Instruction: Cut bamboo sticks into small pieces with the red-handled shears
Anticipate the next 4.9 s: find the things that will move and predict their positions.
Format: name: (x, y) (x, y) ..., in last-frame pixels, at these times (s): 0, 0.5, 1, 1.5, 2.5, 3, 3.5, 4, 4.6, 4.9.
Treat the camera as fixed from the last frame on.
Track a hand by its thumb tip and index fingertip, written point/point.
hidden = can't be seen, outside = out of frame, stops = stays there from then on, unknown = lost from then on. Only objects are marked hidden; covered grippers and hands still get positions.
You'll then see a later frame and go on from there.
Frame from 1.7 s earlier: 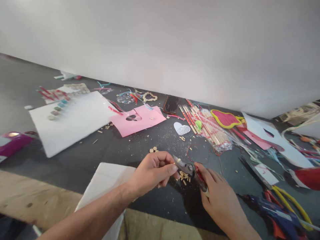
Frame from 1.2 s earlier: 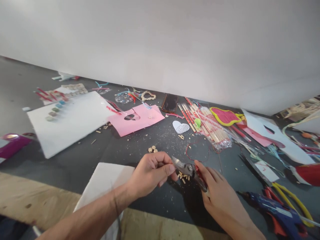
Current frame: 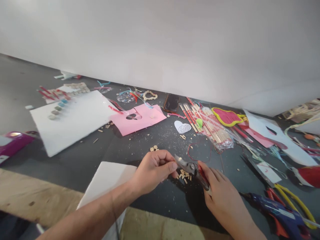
left hand: (179, 163)/(174, 168) (179, 163)/(171, 170) (179, 165)/(173, 168) (179, 167)/(170, 172) (179, 170)/(171, 176) (179, 165)/(175, 167) (179, 169)/(172, 175) (177, 164)/(172, 169) (177, 165)/(171, 169) (177, 162)/(170, 168)
right hand: (209, 184)/(198, 163) (200, 184)/(194, 170) (209, 184)/(197, 163) (209, 189)/(196, 166) (206, 186)/(195, 163) (205, 183)/(196, 166) (205, 183)/(195, 163) (203, 185)/(195, 169) (206, 187)/(194, 164) (204, 186)/(194, 171)

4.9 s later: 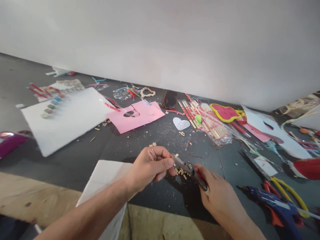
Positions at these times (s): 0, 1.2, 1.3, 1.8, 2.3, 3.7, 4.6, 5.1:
long bamboo stick: (174, 158) (174, 156) (173, 158) (173, 158) (173, 157) (146, 188) (147, 183) (175, 158)
right hand: (203, 182)/(194, 166) (204, 178)/(196, 162) (205, 177)/(196, 160) (203, 181)/(194, 165) (205, 178)/(196, 161) stops

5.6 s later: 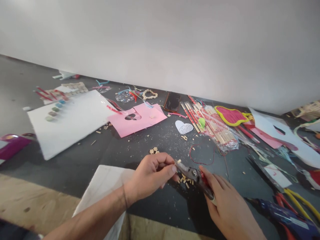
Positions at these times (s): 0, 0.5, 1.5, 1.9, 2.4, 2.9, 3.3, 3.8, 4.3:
red-handled shears: (196, 177) (197, 180) (197, 182) (194, 189) (205, 169) (208, 158) (212, 129) (215, 138) (215, 138)
long bamboo stick: (176, 164) (152, 191) (177, 166) (178, 173) (146, 202) (146, 200) (144, 210) (156, 223) (152, 223)
left hand: (177, 167)/(176, 172) (181, 170)/(173, 177) (180, 164)/(173, 175) (180, 172)/(175, 186) (187, 176)/(182, 182) (180, 176)/(177, 183) (185, 206)/(179, 208) outside outside/(181, 239)
right hand: (210, 191)/(199, 167) (210, 192)/(197, 168) (206, 193)/(198, 172) (196, 197)/(190, 190) (205, 175)/(208, 161) (206, 169)/(218, 152) (212, 140)/(221, 131) (141, 151)/(141, 148) (140, 146)/(144, 144)

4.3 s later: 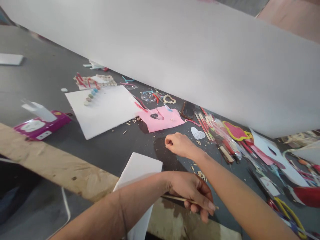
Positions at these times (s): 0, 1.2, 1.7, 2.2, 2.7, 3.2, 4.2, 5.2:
red-handled shears: (224, 148) (224, 148) (224, 148) (224, 147) (225, 144) (244, 142) (224, 150) (224, 150)
long bamboo stick: (188, 201) (189, 187) (188, 175) (187, 174) (187, 175) (186, 176) (184, 173) (191, 184)
left hand: (220, 212)/(210, 213) (213, 180)/(207, 183) (203, 160)/(201, 165) (203, 157)/(200, 162) (202, 157)/(200, 162) (202, 159)/(200, 162) (198, 153)/(198, 154) (210, 168)/(207, 174)
right hand: (165, 143)/(168, 143) (212, 179)/(206, 179) (235, 171)/(227, 166) (228, 148)/(226, 146) (223, 145)/(226, 146) (243, 150)/(241, 150) (196, 165)/(194, 164) (211, 170)/(207, 174)

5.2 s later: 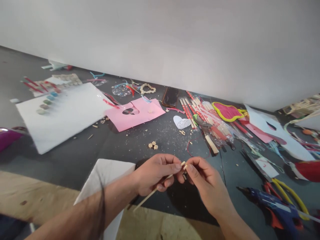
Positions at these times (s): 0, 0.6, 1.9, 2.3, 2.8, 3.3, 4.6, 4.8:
left hand: (183, 164)/(181, 171) (185, 166)/(183, 178) (184, 172)/(183, 180) (185, 173)/(183, 181) (183, 169)/(181, 177) (184, 173)/(182, 181) (184, 169)/(179, 180) (184, 169)/(180, 180)
right hand: (187, 164)/(184, 169) (187, 165)/(184, 168) (185, 163)/(188, 175) (186, 164)/(187, 175) (183, 168)/(183, 172) (186, 165)/(187, 177) stops

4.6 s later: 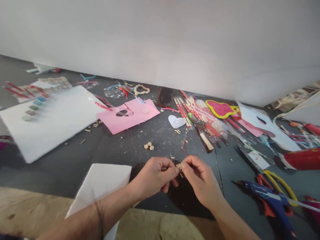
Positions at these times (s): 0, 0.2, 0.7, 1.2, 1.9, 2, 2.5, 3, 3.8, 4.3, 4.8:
red-handled shears: (202, 133) (202, 133) (202, 133) (203, 132) (261, 126) (258, 134) (209, 174) (221, 159) (207, 138) stops
long bamboo stick: (157, 187) (156, 186) (153, 180) (149, 177) (151, 180) (151, 181) (151, 179) (153, 181) (152, 178) stops
blue hot glue gun: (266, 196) (266, 196) (266, 196) (266, 196) (266, 196) (266, 196) (266, 196) (266, 196) (266, 196) (267, 204) (283, 200)
left hand: (180, 167)/(176, 178) (180, 167)/(176, 179) (173, 156)/(171, 165) (169, 151)/(168, 158) (172, 157)/(171, 164) (173, 158)/(171, 165) (172, 156)/(170, 164) (172, 157)/(170, 165) (168, 151)/(168, 157) (167, 152)/(166, 157) (169, 154)/(168, 158)
right hand: (182, 162)/(183, 172) (181, 163)/(184, 173) (183, 163)/(179, 161) (204, 130)/(205, 125) (258, 121)/(251, 114) (269, 125)/(243, 124) (208, 187)/(206, 167) (216, 167)/(217, 150) outside (280, 227)/(281, 221) (279, 225)/(298, 216)

